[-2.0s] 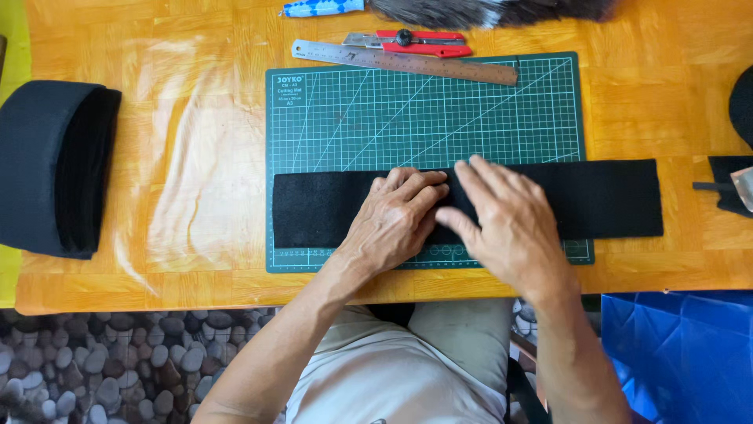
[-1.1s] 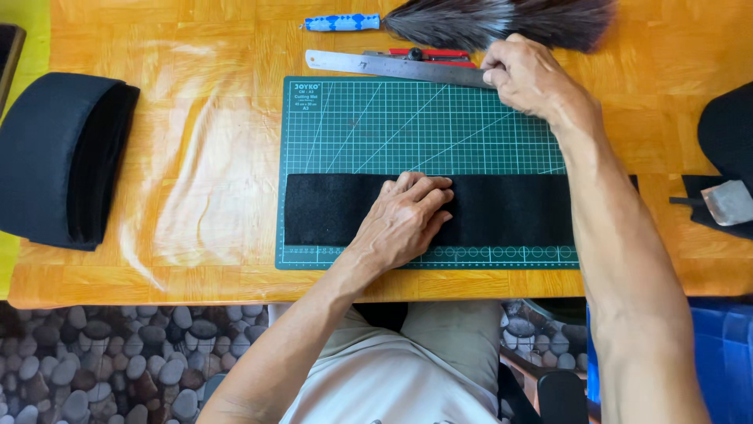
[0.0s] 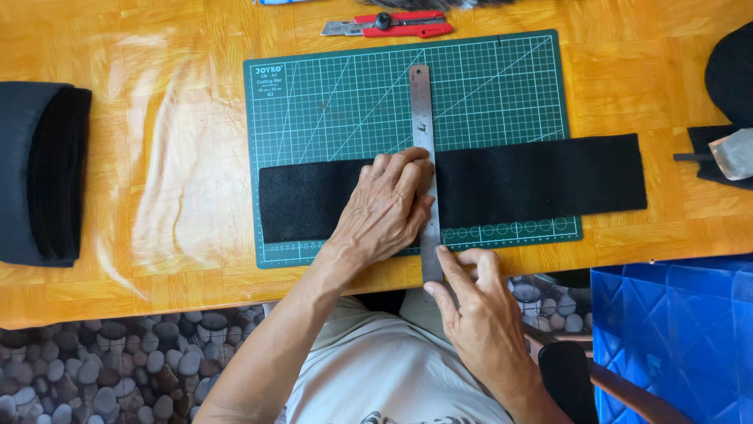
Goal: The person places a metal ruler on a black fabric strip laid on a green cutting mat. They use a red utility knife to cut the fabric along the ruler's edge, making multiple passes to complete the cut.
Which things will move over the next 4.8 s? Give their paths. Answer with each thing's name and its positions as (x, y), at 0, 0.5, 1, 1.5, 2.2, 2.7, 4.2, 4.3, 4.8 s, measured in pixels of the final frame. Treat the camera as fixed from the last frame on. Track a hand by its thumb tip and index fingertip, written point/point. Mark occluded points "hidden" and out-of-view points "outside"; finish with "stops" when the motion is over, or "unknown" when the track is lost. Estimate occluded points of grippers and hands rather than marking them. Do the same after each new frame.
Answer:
metal ruler: (426, 177) (434, 182) (441, 183) (446, 183) stops
left hand: (428, 198)/(427, 172) (436, 198)/(436, 162) (439, 197)/(439, 156) stops
right hand: (428, 287)/(438, 246) (416, 269)/(434, 215) (420, 265)/(437, 213) (423, 325)/(434, 234) (427, 298)/(441, 246) stops

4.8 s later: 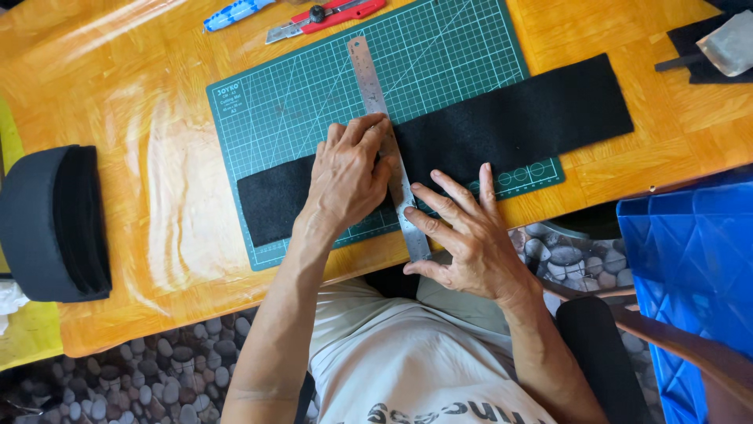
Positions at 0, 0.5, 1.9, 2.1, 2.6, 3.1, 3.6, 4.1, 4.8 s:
left hand: (385, 160)/(388, 124) (396, 170)/(387, 120) (396, 171)/(386, 123) (396, 171)/(385, 123) (396, 170)/(384, 122) (396, 170)/(384, 122) (396, 170)/(384, 122) (393, 171)/(383, 121) (404, 206)/(390, 148)
right hand: (402, 268)/(404, 215) (401, 267)/(405, 215) (399, 261)/(415, 235) stops

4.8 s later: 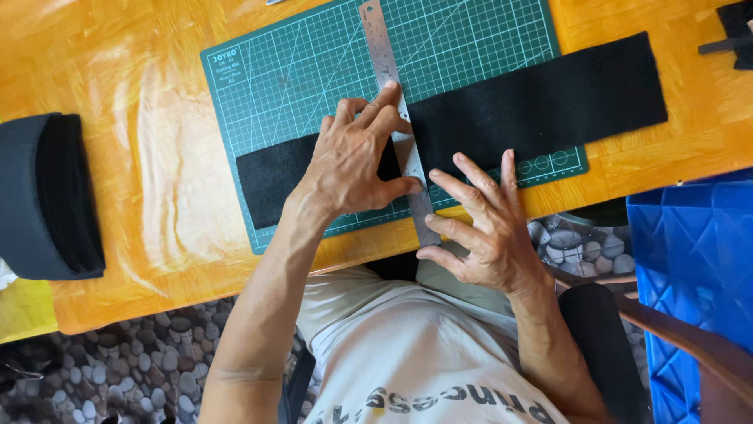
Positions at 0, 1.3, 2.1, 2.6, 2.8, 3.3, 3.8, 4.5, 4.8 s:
left hand: (416, 193)/(403, 129) (420, 215)/(402, 139) (419, 218)/(404, 131) (421, 221)/(401, 119) (419, 217)/(402, 122) (424, 219)/(403, 123) stops
right hand: (412, 247)/(429, 228) (413, 248)/(428, 227) (415, 246)/(423, 222) (413, 249)/(426, 224) (413, 250)/(425, 226) (405, 51)/(402, 43) outside outside outside

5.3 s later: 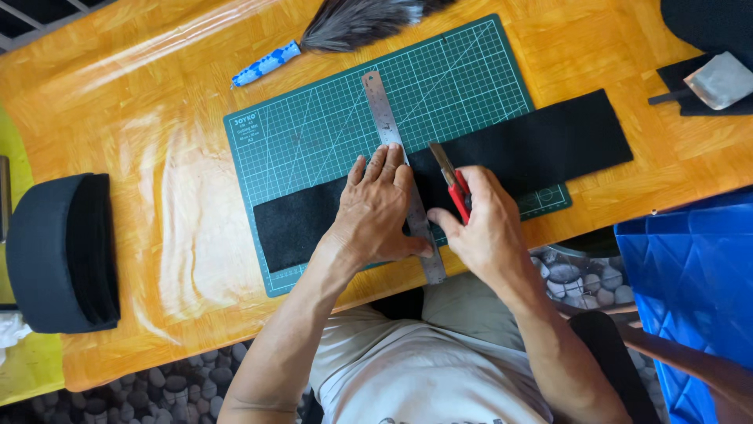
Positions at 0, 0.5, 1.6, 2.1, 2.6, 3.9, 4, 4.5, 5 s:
red utility knife: (458, 198) (462, 215) (461, 215) (459, 215) (459, 215) (466, 216) (505, 186) (723, 81) (601, 134)
gray square weight block: (719, 81) (719, 81) (719, 81) (719, 81) (719, 81) (719, 81) (719, 81) (708, 82) (587, 126)
right hand: (432, 212)/(451, 177) (431, 237)/(464, 194) (430, 236)/(464, 192) (430, 235)/(464, 189) (430, 236)/(464, 190) (438, 234)/(460, 194) (480, 200)/(505, 170) (705, 95)/(709, 81) (577, 146)/(598, 127)

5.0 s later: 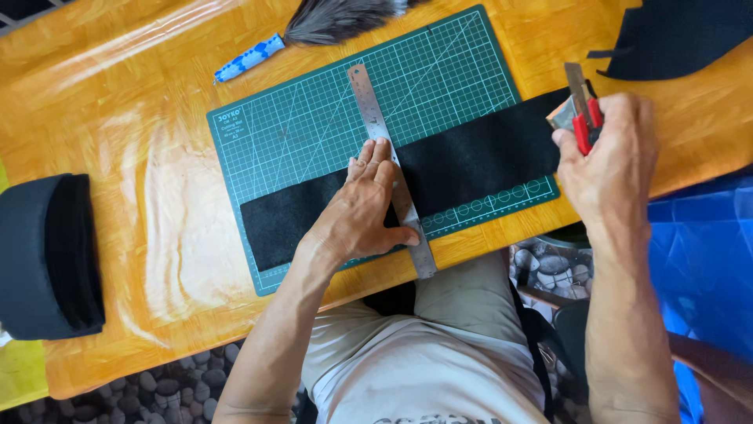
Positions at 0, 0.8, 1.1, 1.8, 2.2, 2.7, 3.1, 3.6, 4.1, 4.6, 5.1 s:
red utility knife: (586, 125) (560, 145) (576, 133) (523, 148) (531, 145) (462, 185) (435, 180) (519, 148) (446, 168) (492, 156) (505, 153)
gray square weight block: (572, 117) (553, 137) (556, 118) (516, 139) (526, 137) (530, 137) (530, 137) (530, 137) (445, 148) (487, 144) (504, 138)
right hand: (563, 137)/(583, 118) (537, 161)/(553, 132) (545, 140)/(574, 128) (501, 151)/(534, 127) (510, 149)/(544, 124) (437, 189)/(452, 166) (410, 179)/(410, 154) (500, 159)/(527, 132) (428, 172)/(448, 146) (470, 162)/(500, 135) (486, 156)/(523, 129)

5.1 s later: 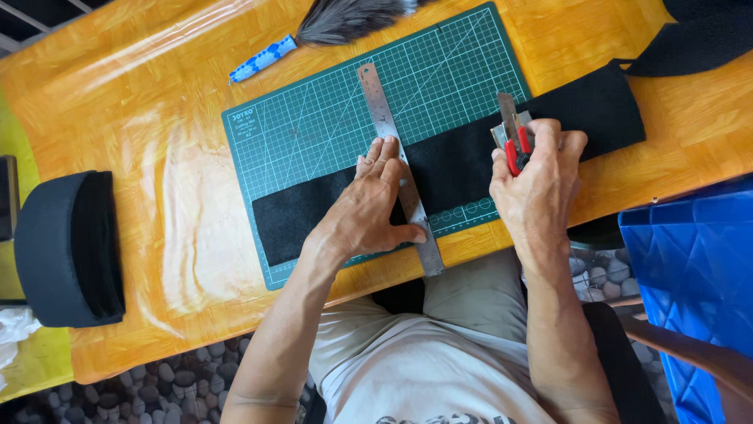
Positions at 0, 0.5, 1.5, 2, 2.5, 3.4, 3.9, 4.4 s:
red utility knife: (515, 150) (499, 192) (462, 229) (460, 228) (466, 213) (432, 196) (423, 191) (414, 186)
left hand: (429, 246)/(402, 173) (429, 247)/(401, 174) (426, 246)/(403, 170) (428, 244)/(402, 166) (432, 243)/(402, 167) (423, 239)/(403, 167) (419, 236)/(403, 166) (411, 235)/(402, 166)
right hand: (496, 153)/(533, 126) (459, 203)/(500, 169) (433, 247)/(462, 196) (434, 249)/(462, 195) (453, 226)/(465, 184) (421, 204)/(426, 158) (415, 207)/(420, 158) (417, 213)/(415, 160)

